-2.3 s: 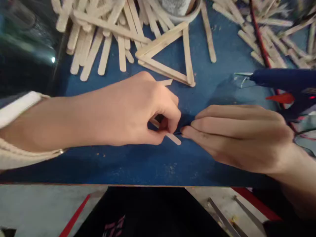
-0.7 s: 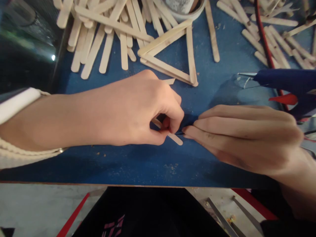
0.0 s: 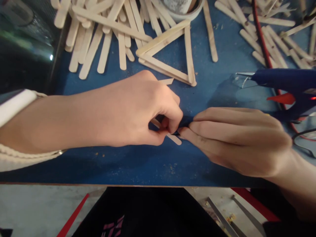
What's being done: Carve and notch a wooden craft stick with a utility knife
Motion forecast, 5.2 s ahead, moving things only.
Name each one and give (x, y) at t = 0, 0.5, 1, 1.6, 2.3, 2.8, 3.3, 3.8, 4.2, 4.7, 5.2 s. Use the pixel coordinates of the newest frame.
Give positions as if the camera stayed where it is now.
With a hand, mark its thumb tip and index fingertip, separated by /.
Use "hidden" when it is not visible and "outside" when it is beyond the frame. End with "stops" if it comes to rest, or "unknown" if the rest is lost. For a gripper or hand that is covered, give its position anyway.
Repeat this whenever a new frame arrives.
yellow utility knife: (178, 134) (182, 134) (196, 130) (218, 125) (178, 136) (177, 136) (177, 135) (177, 138) (178, 135) (178, 136) (174, 136)
left hand: (167, 129)/(166, 139) (168, 128)/(166, 138) (169, 126)/(166, 139) (168, 127)/(167, 138) (169, 127)/(170, 140) (170, 130)/(167, 141) (162, 128)/(166, 139) (161, 127)/(168, 139) stops

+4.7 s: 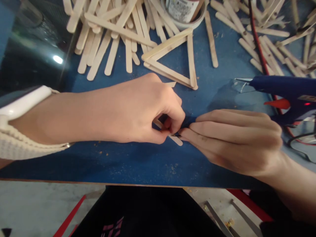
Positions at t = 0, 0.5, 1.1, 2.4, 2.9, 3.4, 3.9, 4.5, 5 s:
yellow utility knife: (179, 136) (175, 136) (179, 135) (209, 134) (211, 129) (220, 123) (227, 120) (235, 114) (237, 115)
wooden craft stick with rounded ends: (166, 132) (166, 132) (166, 132) (160, 127) (159, 127) (159, 127) (162, 127) stops
left hand: (161, 128)/(169, 140) (162, 127)/(170, 140) (164, 129)/(168, 138) (169, 118)/(163, 124) unknown
right hand: (187, 135)/(184, 143) (183, 134)/(183, 142) (187, 134)/(187, 141) (189, 127)/(188, 125) (194, 119)/(192, 117) (205, 124)/(192, 119) (218, 118)/(206, 106) (222, 112)/(214, 106) (219, 112)/(209, 106)

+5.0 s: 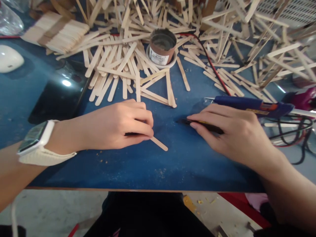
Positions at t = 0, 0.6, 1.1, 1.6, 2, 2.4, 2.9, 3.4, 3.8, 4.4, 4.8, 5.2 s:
yellow utility knife: (206, 126) (202, 128) (203, 128) (204, 127) (203, 127) (202, 129) (204, 129) (202, 124) (202, 121) (193, 140) (177, 143) (177, 142)
right hand: (194, 124)/(186, 120) (194, 122)/(183, 121) (193, 124)/(181, 123) (194, 121)/(182, 121) (194, 122)/(181, 121) (192, 123)/(180, 124) (192, 125)/(181, 125) (194, 119)/(185, 116) (199, 119)/(188, 110) (183, 140)/(176, 139) stops

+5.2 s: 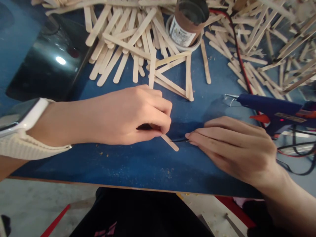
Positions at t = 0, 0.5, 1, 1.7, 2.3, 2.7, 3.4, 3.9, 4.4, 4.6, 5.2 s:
yellow utility knife: (189, 140) (189, 140) (188, 140) (186, 141) (187, 141) (185, 141) (200, 138) (195, 141) (195, 141) (194, 141) (190, 142)
right hand: (198, 138)/(190, 138) (198, 135)/(191, 138) (192, 136)/(190, 138) (190, 135)/(188, 138) (193, 135)/(188, 138) (189, 137)/(188, 139) (196, 138)/(192, 130) (201, 137)/(197, 138) (200, 137)/(196, 138) (200, 138)/(197, 138) (196, 137)/(194, 140)

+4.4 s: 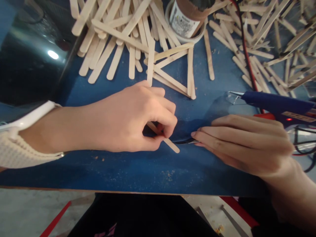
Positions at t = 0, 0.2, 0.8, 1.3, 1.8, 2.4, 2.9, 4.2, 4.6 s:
yellow utility knife: (197, 142) (196, 142) (192, 143) (190, 143) (212, 136) (210, 138) (211, 137) (211, 134) (213, 134)
left hand: (162, 133)/(160, 141) (163, 134)/(160, 142) (163, 134)/(161, 142) (165, 134)/(162, 142) (165, 136)/(165, 145) (164, 136)/(166, 146) (164, 137)/(165, 146) (161, 136)/(162, 147) (164, 136)/(162, 145)
right hand: (202, 138)/(198, 139) (202, 138)/(199, 139) (198, 138)/(196, 141) (195, 137)/(195, 142) (184, 142)/(177, 143) (181, 147)/(177, 151) (181, 144)/(177, 147) (180, 144)/(177, 153) (178, 144)/(181, 152)

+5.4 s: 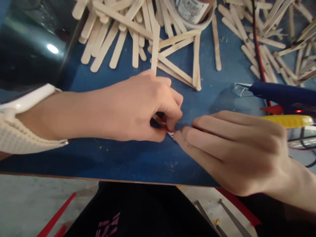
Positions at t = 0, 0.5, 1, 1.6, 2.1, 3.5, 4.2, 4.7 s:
yellow utility knife: (247, 126) (234, 126) (226, 127) (237, 128) (230, 130) (274, 126) stops
left hand: (164, 129)/(162, 136) (163, 129)/(163, 136) (166, 128)/(161, 136) (164, 127)/(160, 135) (164, 127)/(164, 136) (27, 64)/outside (55, 127)/outside (37, 84)/outside
right hand: (186, 138)/(193, 157) (186, 135)/(196, 150) (183, 133)/(186, 143) (186, 135)/(191, 148) (191, 136)/(193, 149) (195, 131)/(182, 134) (187, 133)/(182, 134) (186, 133)/(182, 134)

